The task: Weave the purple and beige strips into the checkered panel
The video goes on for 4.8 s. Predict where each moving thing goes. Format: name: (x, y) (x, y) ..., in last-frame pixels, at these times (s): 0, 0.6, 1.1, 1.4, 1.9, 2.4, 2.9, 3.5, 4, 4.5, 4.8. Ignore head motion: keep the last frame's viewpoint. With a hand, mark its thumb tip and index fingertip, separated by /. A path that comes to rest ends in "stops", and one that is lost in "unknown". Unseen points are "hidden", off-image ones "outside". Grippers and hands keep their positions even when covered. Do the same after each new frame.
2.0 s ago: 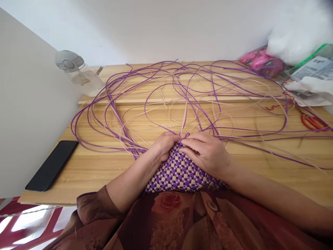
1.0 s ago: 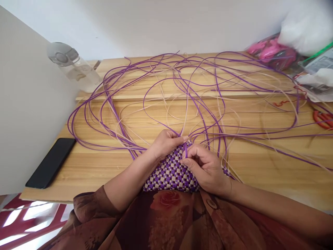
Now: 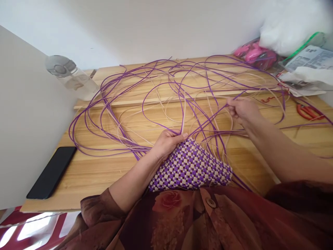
purple and beige checkered woven panel with loose strips: (188, 167) (187, 166) (187, 168) (186, 169) (187, 169) (185, 173) (188, 168) stops
left hand: (191, 135)/(187, 139) (190, 141)/(189, 141) (190, 139)/(188, 141) (190, 138)/(190, 141) (192, 140)/(193, 138) (194, 139)/(193, 138) (193, 143)/(192, 138) (193, 139)/(195, 136) (192, 138)/(190, 139) (192, 138)/(188, 137) (192, 137)/(188, 131)
right hand: (219, 98)/(227, 106) (194, 128)/(187, 131) (195, 124)/(191, 123) (200, 135)/(204, 144) (193, 127)/(202, 138) (187, 151)/(183, 147) (187, 130)/(188, 131) (176, 131)/(171, 132) (196, 134)/(198, 137) (198, 126)/(198, 130) (197, 140)/(200, 145)

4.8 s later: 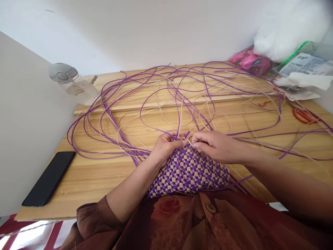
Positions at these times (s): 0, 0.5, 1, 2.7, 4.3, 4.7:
left hand: (190, 142)/(187, 136) (192, 140)/(189, 143) (190, 142)/(187, 143) (187, 140)/(182, 142) stops
right hand: (195, 145)/(199, 150) (190, 143)/(197, 150) (194, 153)/(201, 159) unknown

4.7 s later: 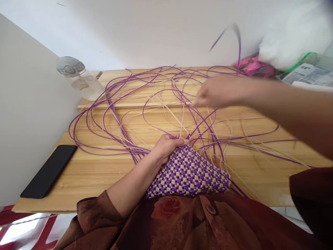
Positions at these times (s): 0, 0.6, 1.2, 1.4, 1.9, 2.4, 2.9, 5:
purple and beige checkered woven panel with loose strips: (187, 174) (188, 171) (186, 170) (182, 173) (180, 175) (179, 175) (187, 171) (186, 172)
left hand: (191, 142)/(186, 144) (190, 143)/(186, 136) (186, 139)/(184, 141) (187, 140)/(187, 140) (186, 136)/(181, 142) (190, 139)/(185, 145) (190, 136)/(188, 141) (186, 139)/(180, 141)
right hand: (193, 90)/(205, 94) (174, 136)/(175, 141) (188, 142)/(188, 142) (184, 150)/(182, 147) (188, 159)/(187, 160) (184, 158)/(185, 159) (190, 131)/(193, 136) (228, 111)/(228, 119)

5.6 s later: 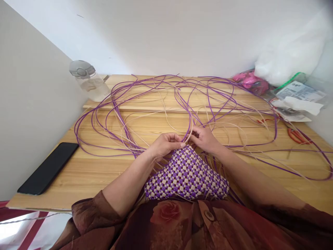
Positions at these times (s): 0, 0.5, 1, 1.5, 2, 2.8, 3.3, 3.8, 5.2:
left hand: (189, 145)/(181, 143) (188, 143)/(178, 147) (188, 148)/(181, 152) (190, 149)/(184, 151) (193, 147)/(186, 149) (191, 148)/(186, 148) (189, 147)/(185, 148) (191, 148)/(186, 147) (191, 144)/(184, 149)
right hand: (188, 136)/(188, 137) (195, 135)/(195, 134) (193, 132)/(189, 131) (197, 152)/(189, 150) (182, 154)/(179, 144) (191, 137)/(186, 137) (192, 134)/(187, 137) (189, 135)/(188, 135) (191, 150)/(195, 160)

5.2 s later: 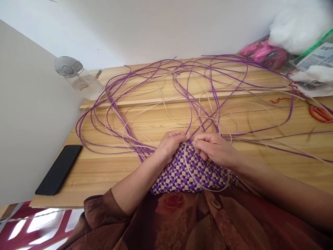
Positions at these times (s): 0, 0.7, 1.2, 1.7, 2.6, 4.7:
right hand: (193, 143)/(199, 153) (193, 159)/(187, 153) (192, 137)/(191, 140) (236, 122)/(227, 120) (199, 141)/(202, 141) (177, 108)/(186, 110)

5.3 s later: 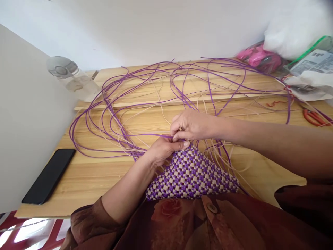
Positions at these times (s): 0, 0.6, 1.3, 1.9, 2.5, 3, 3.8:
purple and beige checkered woven panel with loose strips: (189, 174) (183, 175) (179, 176) (179, 177) (175, 180) (184, 173) (187, 171)
left hand: (191, 143)/(188, 141) (186, 141)/(185, 141) (185, 141)/(183, 142) (185, 142)/(181, 144) (188, 140)/(182, 145) (187, 140)/(185, 143) (187, 138)/(183, 142)
right hand: (174, 138)/(176, 142) (188, 153)/(186, 152) (182, 149)/(182, 147) (189, 153)/(179, 150) (191, 168)/(179, 168) (195, 143)/(184, 135) (194, 133)/(192, 135)

